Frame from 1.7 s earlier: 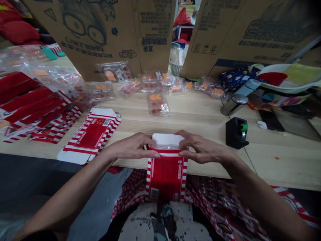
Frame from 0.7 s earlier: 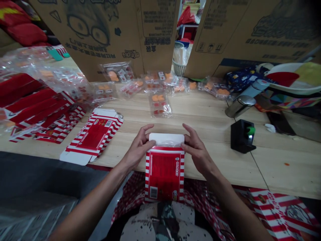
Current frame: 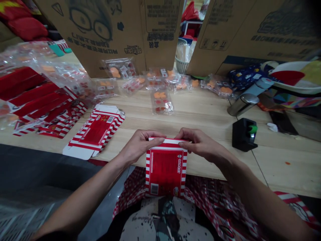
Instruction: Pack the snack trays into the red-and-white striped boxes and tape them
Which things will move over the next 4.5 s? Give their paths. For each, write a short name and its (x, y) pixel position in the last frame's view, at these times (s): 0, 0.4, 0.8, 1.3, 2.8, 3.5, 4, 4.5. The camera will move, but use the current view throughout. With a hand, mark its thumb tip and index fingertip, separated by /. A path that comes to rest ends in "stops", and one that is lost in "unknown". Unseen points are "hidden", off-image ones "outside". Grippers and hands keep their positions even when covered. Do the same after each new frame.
red-and-white striped box: (166, 169) (165, 174) (163, 170) (164, 169) (181, 135) (209, 137) (207, 136) (203, 135)
left hand: (165, 140)/(166, 137) (157, 144)/(163, 145) (157, 140)/(158, 140) (156, 140)/(160, 137) (175, 135)/(176, 128) (204, 136)/(205, 132) (200, 138)/(205, 133) (192, 133)/(203, 133)
right hand: (177, 146)/(178, 144) (176, 149)/(175, 154) (175, 148)/(172, 148) (176, 147)/(176, 145) (204, 136)/(198, 134) (252, 134)/(248, 137) (256, 139)/(259, 145) (252, 147)/(253, 153)

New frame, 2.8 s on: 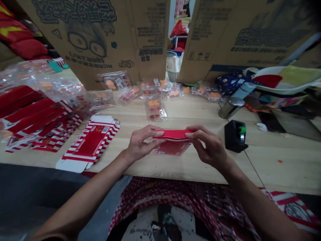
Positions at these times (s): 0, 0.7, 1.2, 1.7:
red-and-white striped box: (172, 141) (196, 141) (195, 141) (191, 140)
left hand: (166, 142)/(166, 135) (191, 141)/(193, 137) (189, 143)/(193, 138) (182, 139)/(191, 138)
right hand: (194, 141)/(187, 140) (244, 136)/(241, 139) (247, 141)/(251, 146) (243, 149)/(245, 155)

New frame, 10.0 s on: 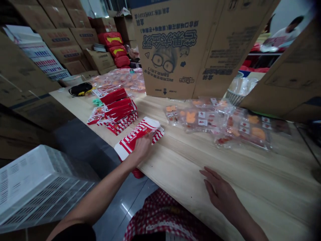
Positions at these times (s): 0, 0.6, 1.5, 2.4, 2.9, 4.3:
red-and-white striped box: hidden (207, 143) (210, 187) (229, 168) (228, 170) (209, 202)
right hand: (208, 180)/(201, 171) (234, 152)/(227, 136) (230, 180)/(222, 187) (271, 152)/(242, 147) unknown

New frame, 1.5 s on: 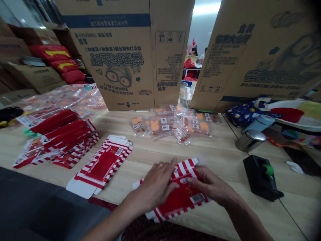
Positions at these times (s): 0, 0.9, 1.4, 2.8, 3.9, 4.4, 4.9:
red-and-white striped box: (175, 191) (185, 166) (186, 168) (176, 206) hidden (202, 166) (201, 166)
left hand: (174, 183)/(177, 160) (178, 164)/(181, 162) (174, 176)/(178, 177) (171, 175)/(171, 169) unknown
right hand: (185, 177)/(184, 186) (207, 142)/(192, 144) unknown

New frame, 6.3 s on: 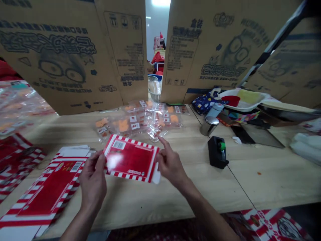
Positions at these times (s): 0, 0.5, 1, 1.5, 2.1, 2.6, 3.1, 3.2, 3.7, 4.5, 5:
red-and-white striped box: (131, 159) (130, 168) (138, 172) (135, 183) (149, 213) (149, 229) (151, 236) (151, 236) (149, 236) (150, 239) (147, 235)
clear wrapped snack tray: hidden hidden hidden hidden (155, 136) (165, 145) (164, 148) (162, 145) (158, 152) (153, 170) (146, 186)
left hand: (106, 158)/(106, 154) (149, 154)/(147, 149) (139, 140)/(140, 144) (129, 155)/(131, 160) (143, 167)/(143, 173) (138, 176)/(136, 170) (137, 185)/(141, 190) (137, 184)/(139, 187) (139, 179)/(137, 165) (143, 190)/(134, 164) (142, 196)/(139, 173)
right hand: (160, 155)/(160, 137) (173, 127)/(170, 120) (168, 117)/(170, 113) (172, 118)/(174, 117) (165, 143)/(167, 141) (176, 156)/(175, 150) (173, 145)/(172, 123) (169, 142)/(174, 114) (165, 144)/(175, 130) (165, 167)/(155, 150) (160, 190)/(156, 192)

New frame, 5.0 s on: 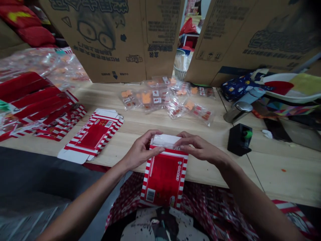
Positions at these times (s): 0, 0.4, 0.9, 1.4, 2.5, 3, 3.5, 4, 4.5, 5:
red-and-white striped box: (165, 174) (163, 172) (165, 178) (173, 131) (170, 130) (170, 129) (168, 131) (169, 132) (167, 137) (168, 136)
clear wrapped snack tray: (167, 144) (166, 144) (166, 156) (172, 130) (171, 121) (171, 120) (170, 123) (170, 125) (168, 126) (170, 127)
left hand: (164, 149)/(162, 133) (161, 150)/(160, 145) (161, 167)/(149, 163) (157, 134)/(157, 129) (159, 124)/(157, 121) (161, 119)/(163, 110) (162, 123)/(159, 112) (157, 121)/(162, 114) (153, 121)/(157, 121) (164, 123)/(165, 117)
right hand: (179, 148)/(174, 150) (189, 146)/(181, 135) (184, 160)/(185, 163) (194, 138)/(192, 138) (189, 134)/(189, 122) (190, 121)/(190, 108) (191, 119)/(187, 117) (186, 123)/(186, 124) (188, 135)/(177, 122) (183, 126)/(171, 119)

